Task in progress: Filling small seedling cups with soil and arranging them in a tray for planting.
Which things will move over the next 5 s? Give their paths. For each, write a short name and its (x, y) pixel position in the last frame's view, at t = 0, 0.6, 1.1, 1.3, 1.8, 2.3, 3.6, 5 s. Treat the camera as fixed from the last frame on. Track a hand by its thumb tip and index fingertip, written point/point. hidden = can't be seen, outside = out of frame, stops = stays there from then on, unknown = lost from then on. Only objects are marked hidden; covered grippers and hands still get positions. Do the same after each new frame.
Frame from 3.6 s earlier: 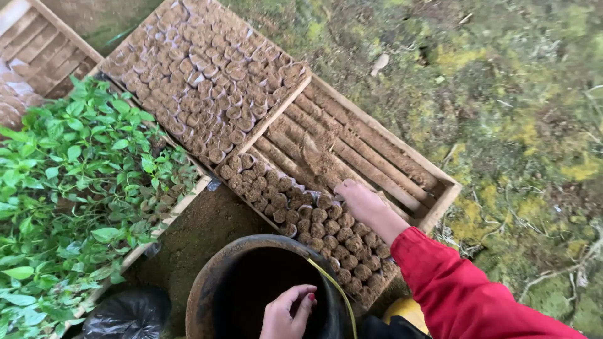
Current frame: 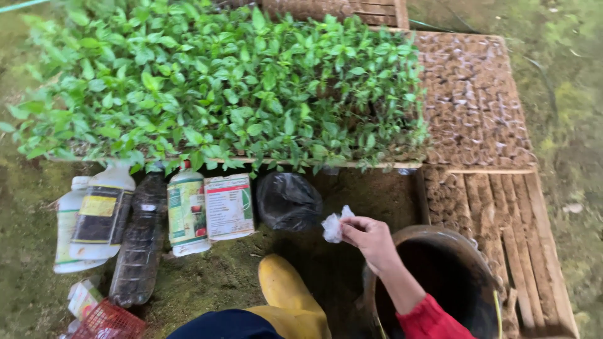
bunch of small clear plastic bags: (335, 226) (417, 301) (431, 305) hidden hidden hidden hidden hidden
small clear plastic seedling cup: hidden hidden (422, 295) (432, 301) (466, 332) outside (446, 318) (418, 293)
left hand: (379, 332)/(375, 336) (421, 317)/(405, 281) (409, 294)/(410, 289) (421, 300)/(420, 296) (458, 327)/(462, 322) outside (452, 319)/(443, 307) (416, 303)/(423, 293)
right hand: (341, 228)/(340, 223) (422, 300)/(417, 293) (426, 322)/(429, 298) (445, 326)/(443, 306) outside/(471, 336) outside (449, 312)/(446, 323) (424, 300)/(418, 297)

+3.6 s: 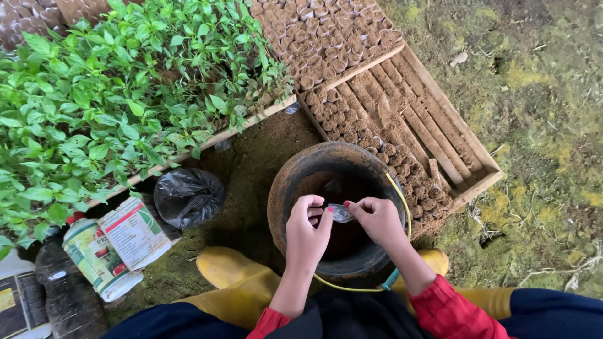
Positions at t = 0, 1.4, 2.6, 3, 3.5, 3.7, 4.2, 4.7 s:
small clear plastic seedling cup: (340, 214) (308, 206) (322, 222) (327, 229) (327, 230) (327, 230) (325, 231) (320, 225)
left hand: (331, 212)/(325, 206) (301, 216)/(306, 204) (315, 230)/(318, 225) (324, 230)/(324, 228) (325, 235)/(325, 229) (325, 237)/(325, 228) (325, 234)/(324, 224) (318, 234)/(322, 220)
right hand: (349, 207)/(352, 217) (322, 209)/(318, 210) (347, 183)/(339, 194) (348, 182)/(345, 205) (342, 187)/(339, 214) (344, 187)/(338, 215) (340, 192)/(324, 216) (331, 243)/(330, 244)

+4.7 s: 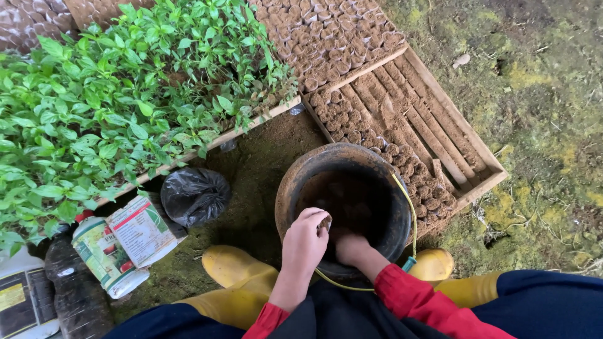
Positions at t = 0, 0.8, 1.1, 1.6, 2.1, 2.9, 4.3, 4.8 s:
left hand: (323, 232)/(327, 218) (329, 228)/(331, 212) (333, 229)/(335, 214) (334, 230)/(335, 217) (334, 224)/(334, 210) (336, 218)/(331, 205) (336, 230)/(329, 216) (334, 231)/(329, 215)
right hand: (335, 242)/(334, 244) (351, 202)/(348, 200) (354, 180)/(348, 197) (351, 187)/(342, 216) (330, 216)/(333, 199) (341, 199)/(338, 192) (335, 183)/(328, 206) (346, 221)/(323, 196)

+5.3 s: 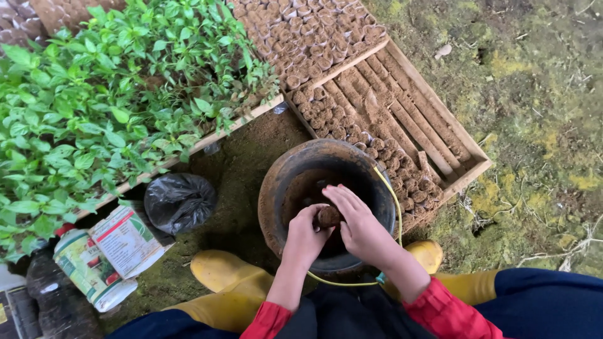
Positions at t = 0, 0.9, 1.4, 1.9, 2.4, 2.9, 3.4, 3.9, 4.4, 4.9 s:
small clear plastic seedling cup: (328, 218) (422, 160) (399, 162) (395, 168) (411, 159) hidden hidden hidden hidden hidden
small clear plastic seedling cup: hidden hidden hidden hidden hidden hidden (321, 197) (299, 207) (288, 206) (291, 212)
left hand: (329, 231)/(327, 209) (361, 210)/(363, 188) (365, 234)/(380, 223) (352, 253)/(358, 253) (327, 262)/(336, 244) (305, 242)/(300, 219) (295, 228)/(291, 210) (286, 212)/(286, 207) (279, 212)/(283, 212) (289, 220)/(291, 212)
right hand: (346, 225)/(324, 194) (428, 165)/(419, 156) (403, 166)/(402, 158) (411, 176)/(395, 158) (422, 139)/(414, 124) (337, 215)/(336, 213) (331, 227)/(319, 204) (321, 239)/(298, 217) (298, 238)/(292, 226) (335, 236)/(328, 234)

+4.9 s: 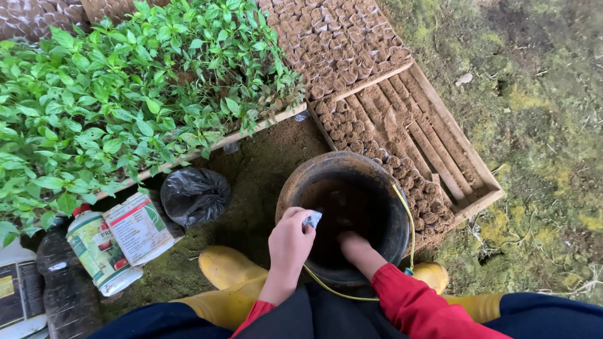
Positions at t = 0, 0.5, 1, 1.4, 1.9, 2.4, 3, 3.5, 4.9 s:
small clear plastic seedling cup: (312, 219) (324, 224) (323, 223) (327, 232) (326, 232) (309, 215) (311, 222) (315, 224) (317, 225)
left hand: (309, 227)/(311, 219) (315, 231)/(319, 226) (322, 231)/(320, 228) (319, 232)/(321, 228) (322, 237)/(322, 230) (307, 224)/(309, 206) (308, 230)/(311, 216) (311, 232)/(315, 219) (314, 233)/(318, 220)
right hand: (345, 247)/(338, 244) (342, 206)/(338, 209) (344, 190)/(340, 210) (344, 193)/(338, 215) (340, 197)/(325, 221) (315, 238)/(308, 232) (335, 234)/(330, 230) (347, 235)/(343, 231) (345, 236)/(339, 236)

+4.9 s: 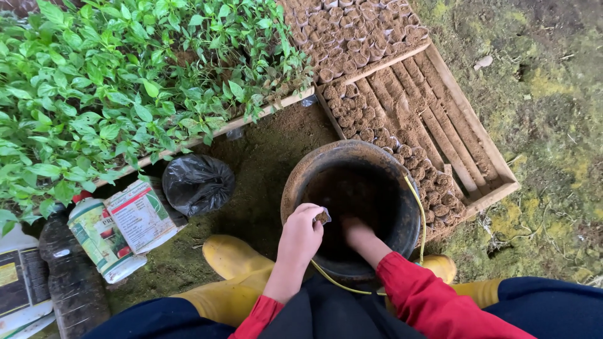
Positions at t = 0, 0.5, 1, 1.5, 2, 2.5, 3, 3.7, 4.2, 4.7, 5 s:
small clear plastic seedling cup: (322, 217) (323, 217) (323, 221) (330, 223) (342, 218) (342, 216) (338, 210) (343, 202) (337, 211) (336, 198) (334, 199)
left hand: (319, 224)/(323, 211) (320, 224)/(324, 212) (320, 228)/(326, 215) (325, 229)/(334, 219) (342, 227)/(344, 214) (346, 223)/(350, 206) (345, 216)/(349, 197) (347, 216)/(347, 188) (347, 219)/(350, 199) (346, 213)/(341, 190) (345, 213)/(337, 192)
right hand: (350, 227)/(344, 227) (349, 217)/(344, 211) (355, 231)/(353, 231) (350, 176)/(343, 190) (368, 166)/(364, 200) (373, 165)/(370, 200) (343, 206)/(345, 193) (356, 187)/(359, 184) (373, 166)/(360, 189) (352, 198)/(348, 197) (334, 234)/(331, 231)

